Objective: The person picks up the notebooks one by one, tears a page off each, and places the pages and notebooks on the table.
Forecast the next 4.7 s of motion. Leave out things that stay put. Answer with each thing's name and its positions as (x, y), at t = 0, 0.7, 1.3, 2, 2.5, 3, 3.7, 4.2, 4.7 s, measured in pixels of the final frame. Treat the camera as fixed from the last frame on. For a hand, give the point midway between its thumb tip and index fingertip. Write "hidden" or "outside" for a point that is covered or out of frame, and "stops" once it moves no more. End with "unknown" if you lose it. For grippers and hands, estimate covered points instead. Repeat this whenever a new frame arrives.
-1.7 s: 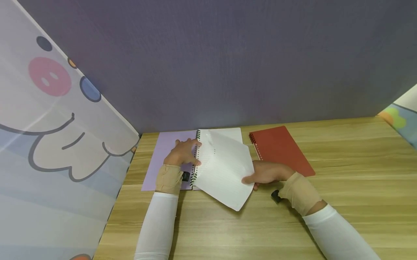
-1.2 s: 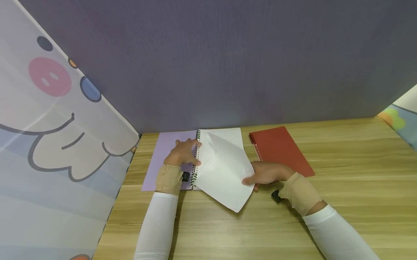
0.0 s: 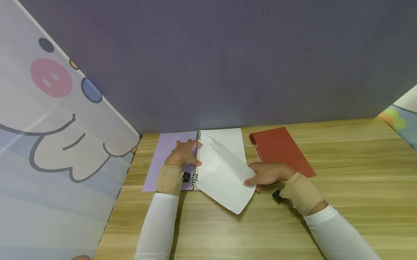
large white lined page: (225, 176) (226, 177) (227, 179) (228, 180) (228, 180) (229, 179) (231, 178) (229, 173) (236, 157)
right hand: (246, 186) (247, 187) (249, 187) (250, 186) (251, 185) (251, 185) (251, 187) (248, 178) (258, 150)

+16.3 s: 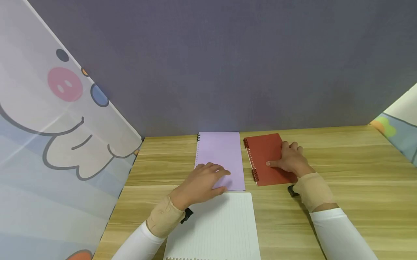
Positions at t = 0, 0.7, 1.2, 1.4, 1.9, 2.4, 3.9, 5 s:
left hand: (229, 184) (263, 182) (260, 181) (259, 181) (259, 181) (258, 180) (255, 181) (257, 170)
right hand: (278, 155) (280, 156) (283, 152) (286, 151) (290, 148) (292, 146) (290, 152) (281, 144)

